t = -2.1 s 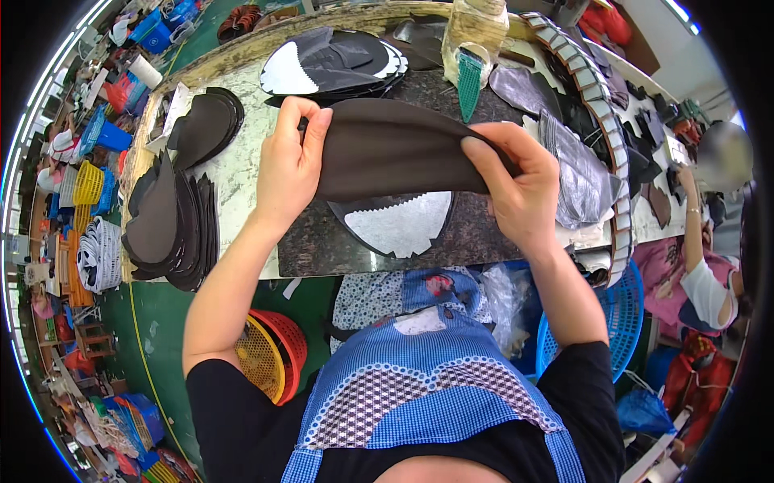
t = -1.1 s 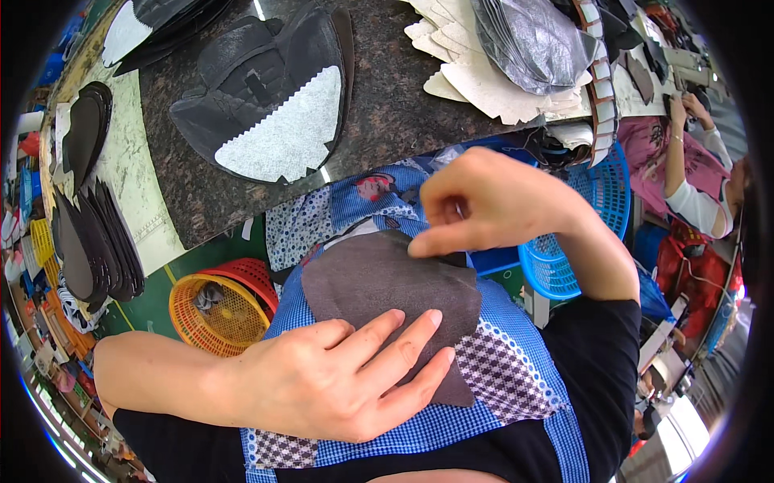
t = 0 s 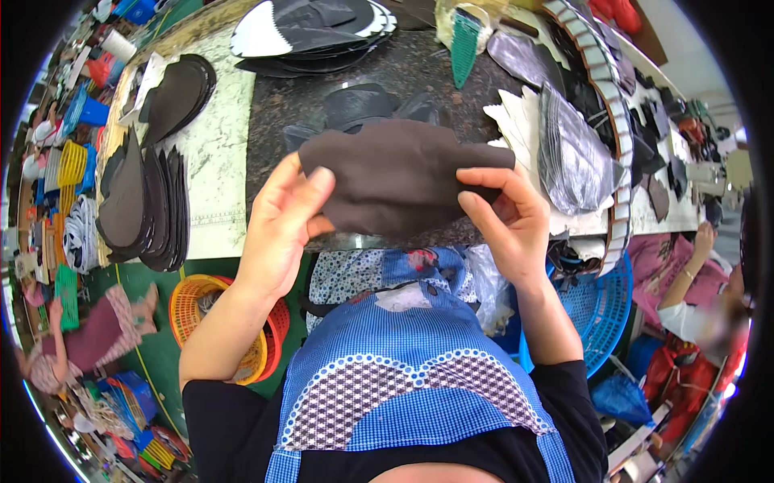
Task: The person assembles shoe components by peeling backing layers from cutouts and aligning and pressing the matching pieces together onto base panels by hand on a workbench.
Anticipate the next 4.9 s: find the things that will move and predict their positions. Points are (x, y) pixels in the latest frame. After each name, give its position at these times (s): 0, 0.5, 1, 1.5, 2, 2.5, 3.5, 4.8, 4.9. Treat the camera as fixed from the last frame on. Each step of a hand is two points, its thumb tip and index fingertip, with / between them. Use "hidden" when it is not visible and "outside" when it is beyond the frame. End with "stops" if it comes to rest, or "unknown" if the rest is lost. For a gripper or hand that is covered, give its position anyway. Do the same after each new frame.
brown fabric lining cutout: (399, 178) (364, 200) (367, 163) (369, 169) (387, 171) (375, 164) hidden hidden hidden
brown fabric lining cutout: hidden hidden hidden hidden hidden hidden (586, 132) (389, 105) (390, 116)
black shoe upper with white toe patch: (308, 24) (308, 24) (308, 24) (308, 24) (308, 24) (331, 64) (377, 153) (368, 163) (368, 163)
left hand: (330, 179)/(329, 146) (317, 226)/(279, 176) (333, 195)/(312, 154) (323, 176)/(303, 139) (399, 224)/(378, 137) (326, 199)/(325, 133) (415, 241)/(412, 198) (409, 78)/(418, 84) (405, 77)/(418, 86)
right hand: (465, 197)/(476, 150) (454, 200)/(441, 136) (436, 168)/(418, 120) (428, 168)/(418, 120) (446, 110)/(453, 81) (371, 249)/(347, 180) (593, 163)/(596, 167) (429, 101)/(418, 77) (431, 105)/(423, 79)

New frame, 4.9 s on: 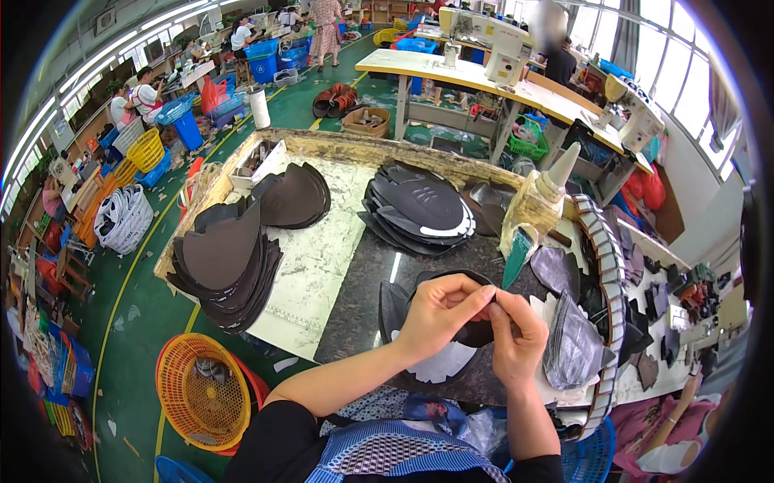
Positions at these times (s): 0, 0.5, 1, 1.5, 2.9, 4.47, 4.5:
brown fabric lining cutout: (466, 312) (478, 305) (471, 308) (490, 323) (475, 423) (472, 450) (478, 442)
clear plastic backing film: hidden hidden hidden (493, 306) (483, 420) hidden hidden
left hand: (483, 292)/(487, 298) (472, 282)/(480, 285) (470, 286)/(473, 293) (478, 313)/(480, 313) (456, 454)/(464, 450) (439, 442)/(455, 440) (454, 423)/(467, 417)
right hand: (490, 310)/(490, 294) (489, 294)/(483, 272) (483, 298)/(480, 281) (499, 289)/(490, 286) (476, 396)/(459, 385) (509, 436)/(504, 426) (531, 428)/(509, 408)

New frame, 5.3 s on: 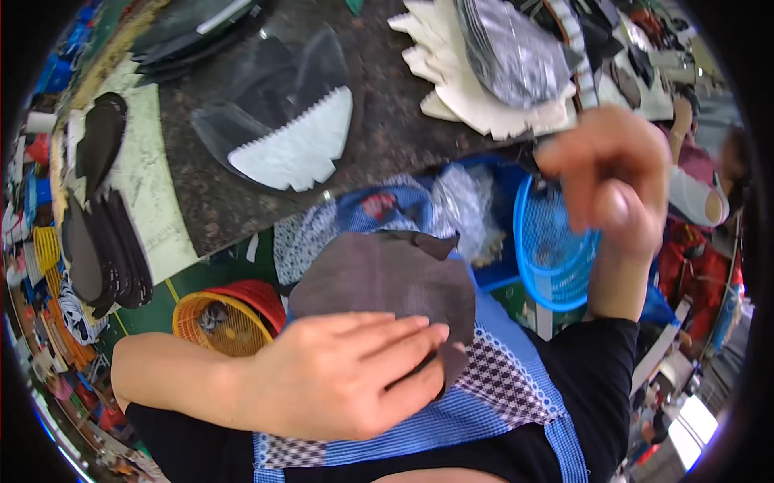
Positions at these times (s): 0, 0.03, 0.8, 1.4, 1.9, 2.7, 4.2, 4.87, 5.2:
brown fabric lining cutout: (387, 296) (391, 304) (392, 318) (402, 324) (404, 321) (402, 320) (262, 145) (272, 142) (281, 128)
left hand: (407, 373)/(426, 359) (408, 384)/(426, 371) (399, 424)/(452, 399) (397, 436)/(456, 412) (401, 435)/(458, 410) (397, 437)/(452, 414) (206, 208)/(181, 180) (236, 194)/(193, 150) (245, 160)/(216, 124)
right hand: (587, 248)/(537, 182) (578, 202)/(527, 161) (459, 264)/(455, 253) (472, 224)/(459, 220) (474, 287)/(470, 277) (471, 255)/(470, 252) (391, 136)/(379, 40) (379, 136)/(360, 57) (364, 116)/(344, 55)

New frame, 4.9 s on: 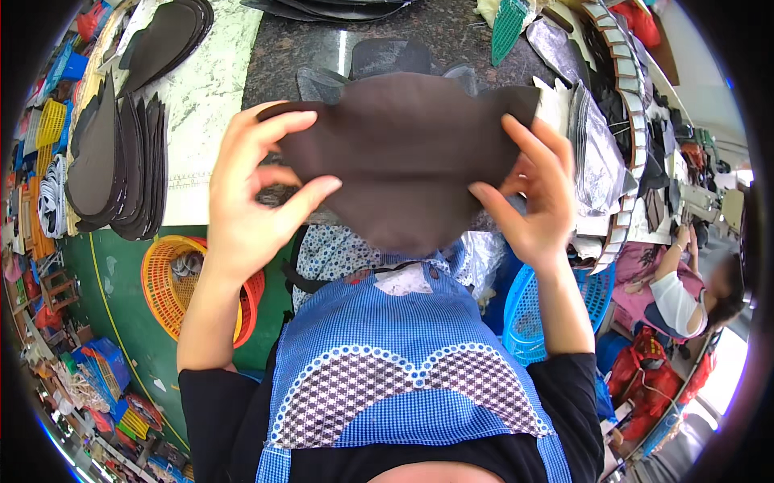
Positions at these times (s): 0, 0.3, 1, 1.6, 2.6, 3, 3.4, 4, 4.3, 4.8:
brown fabric lining cutout: (402, 159) (394, 139) (409, 142) (383, 147) (395, 145) (395, 145) (395, 145) (367, 170) (367, 160) (363, 155)
black shoe upper with white toe patch: hidden hidden hidden hidden outside outside (424, 148) (444, 176) stops
left hand: (328, 186)/(310, 119) (335, 149)/(327, 99) (402, 169)/(405, 101) outside outside outside (319, 4)/outside (367, 143)/(367, 57) (371, 138)/(360, 54) (371, 139)/(358, 53)
right hand: (478, 192)/(506, 124) (460, 161)/(476, 102) (458, 148)/(466, 106) (431, 162)/(453, 100) (419, 3)/(417, 20) outside (476, 209)/(461, 196) (435, 104)/(430, 86) (400, 102)/(395, 89) (401, 94)/(401, 85)

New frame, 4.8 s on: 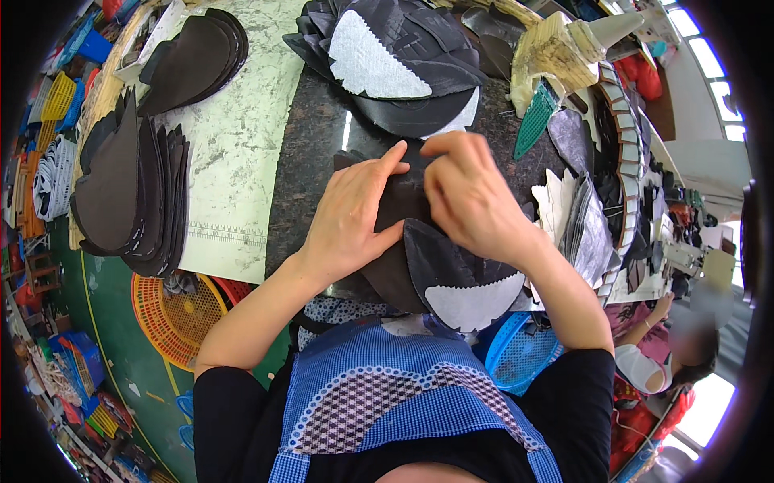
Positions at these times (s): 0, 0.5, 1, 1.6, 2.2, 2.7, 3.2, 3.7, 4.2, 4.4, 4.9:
brown fabric lining cutout: hidden hidden hidden hidden hidden hidden hidden (603, 256) (596, 185) (472, 182) (478, 228)
black shoe upper with white toe patch: (460, 268) (460, 268) (460, 268) (460, 268) (460, 268) (460, 268) (472, 257) (424, 214) (413, 241) stops
left hand: (399, 222)/(405, 143) (398, 222)/(403, 144) (397, 222)/(403, 144) (400, 214)/(403, 184) (395, 185)/(399, 173) (387, 184)/(405, 153) (371, 212)/(373, 164) (409, 266)/(430, 248) (483, 319)/(505, 308) (531, 255)/(535, 232) (488, 147)/(488, 173)
right hand: (435, 187)/(438, 180) (425, 192)/(427, 182) (426, 189)/(426, 174) (439, 203)/(441, 192) (421, 199)/(431, 183) (428, 174)/(425, 160) (498, 311)/(491, 285) (466, 291)/(484, 263) (589, 247)/(583, 247) (564, 225)/(534, 191) (510, 175)/(498, 147)

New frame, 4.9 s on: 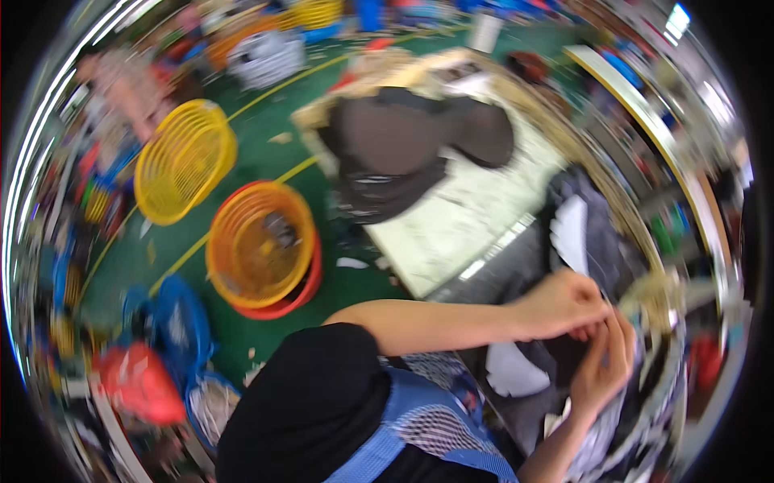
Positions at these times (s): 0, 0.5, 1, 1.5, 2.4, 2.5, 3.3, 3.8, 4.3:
brown fabric lining cutout: (574, 344) (559, 340) (579, 340) (587, 360) (550, 397) (513, 439) (429, 459) (462, 453) (546, 383)
clear plastic backing film: hidden hidden (599, 314) (591, 345) (524, 422) (515, 430) (455, 451) (455, 450) hidden
left hand: (604, 304)/(595, 319) (593, 294)/(589, 302) (588, 320)/(586, 323) (578, 346)/(580, 344) (538, 412)/(542, 404) (494, 456)/(497, 447) outside (437, 466)/(442, 474) (561, 346)/(562, 340)
right hand: (603, 325)/(606, 309) (594, 313)/(594, 298) (602, 326)/(597, 312) (605, 340)/(599, 332) (558, 375)/(550, 372) (524, 401)/(517, 398) (476, 435)/(470, 434) (452, 465)/(447, 465) (544, 410)/(560, 402)

